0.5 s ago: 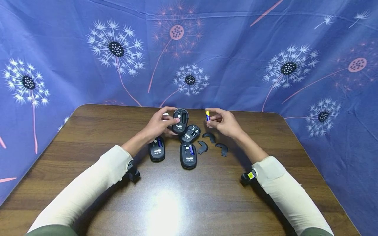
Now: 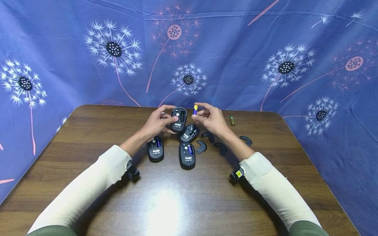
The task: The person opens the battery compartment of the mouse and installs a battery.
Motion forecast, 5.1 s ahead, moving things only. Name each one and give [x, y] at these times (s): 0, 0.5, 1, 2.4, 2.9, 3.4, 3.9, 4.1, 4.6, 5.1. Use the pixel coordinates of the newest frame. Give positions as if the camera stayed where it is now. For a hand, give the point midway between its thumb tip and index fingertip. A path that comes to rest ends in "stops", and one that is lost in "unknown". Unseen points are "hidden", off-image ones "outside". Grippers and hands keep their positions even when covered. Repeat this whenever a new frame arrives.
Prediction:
black wireless mouse: [178, 120] [180, 121] [178, 118] [183, 115] [187, 117] [194, 119] [202, 122] [206, 123] [220, 127] [231, 130]
blue and yellow battery: [196, 110] [186, 111] [182, 113] [187, 114] [191, 113] [198, 115] [206, 118] [210, 119] [223, 123] [233, 127]
left hand: [180, 113] [181, 113] [180, 112] [185, 108] [188, 110] [195, 111] [205, 116] [210, 117] [222, 122] [233, 127]
right hand: [196, 110] [187, 111] [185, 109] [188, 107] [195, 109] [203, 112] [212, 117] [215, 117] [229, 120] [239, 123]

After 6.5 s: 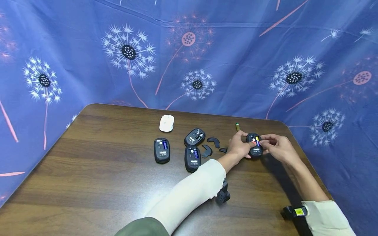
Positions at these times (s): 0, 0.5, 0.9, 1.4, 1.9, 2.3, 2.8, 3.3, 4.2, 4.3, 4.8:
black wireless mouse: [255, 145] [268, 154] [275, 155] [276, 154] stops
blue and yellow battery: [258, 142] [271, 151] [277, 151] [279, 150] stops
left hand: [258, 141] [271, 153] [278, 158] [276, 162] [276, 161] [272, 156] [260, 147] [252, 140] [233, 129] [229, 127] [216, 125]
right hand: [265, 141] [279, 148] [286, 148] [289, 147] [285, 140] [269, 134] [254, 130] [247, 128] [233, 124] [231, 124] [217, 122]

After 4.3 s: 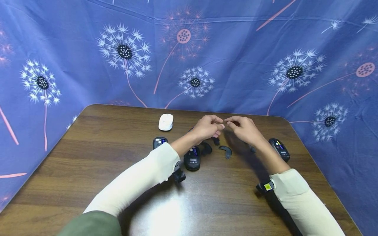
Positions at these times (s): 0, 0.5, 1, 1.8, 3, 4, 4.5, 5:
left hand: [228, 125] [214, 123] [201, 123] [179, 114] [162, 125] [162, 117] stops
right hand: [230, 122] [215, 120] [204, 119] [187, 122] [173, 124] [171, 119] [171, 122] [167, 116]

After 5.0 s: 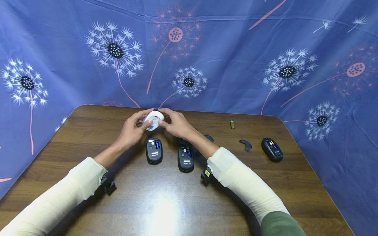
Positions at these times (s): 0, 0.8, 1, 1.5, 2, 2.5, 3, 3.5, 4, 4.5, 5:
white battery cover: hidden hidden hidden [162, 116] [164, 112] [182, 111] [202, 116] [213, 124] [219, 128] [221, 135] [222, 136]
right hand: [160, 117] [160, 115] [160, 116] [160, 119] [163, 114] [181, 110] [201, 115] [214, 123] [221, 128] [225, 135] [230, 130]

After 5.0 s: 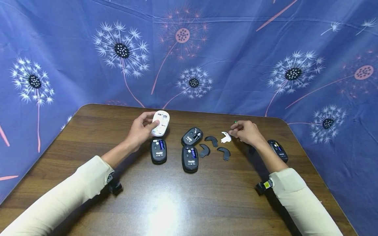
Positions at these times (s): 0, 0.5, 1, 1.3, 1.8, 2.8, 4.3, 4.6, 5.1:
white wireless mouse: [160, 123] [159, 123] [160, 123] [161, 123] [164, 123] [167, 121] [174, 121] stops
green and gold battery: [237, 125] [237, 125] [237, 126] [236, 125] [234, 122] [227, 120] [190, 110] [186, 109] [179, 114]
left hand: [160, 118] [160, 118] [161, 118] [162, 117] [164, 117] [167, 116] [174, 115] stops
right hand: [235, 132] [243, 127] [242, 126] [239, 125] [238, 122] [230, 118] [190, 110] [187, 109] [179, 113]

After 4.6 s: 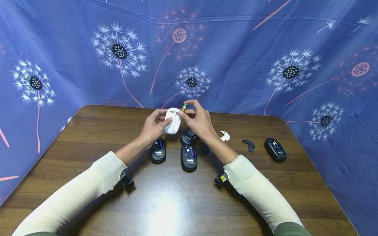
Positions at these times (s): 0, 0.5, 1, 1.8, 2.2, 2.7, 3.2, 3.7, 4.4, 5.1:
white wireless mouse: [172, 121] [171, 119] [169, 120] [167, 120] [166, 120] [168, 121] [176, 117] [182, 115] [190, 116] [189, 119]
green and gold battery: [183, 109] [176, 114] [173, 114] [172, 117] [170, 118] [173, 118] [181, 114] [185, 111] [192, 112] [189, 115]
left hand: [173, 115] [171, 114] [169, 114] [167, 115] [165, 115] [168, 115] [177, 111] [183, 109] [188, 114] [188, 118]
right hand: [184, 108] [177, 112] [175, 111] [173, 113] [170, 114] [174, 114] [182, 111] [191, 110] [196, 109] [194, 113]

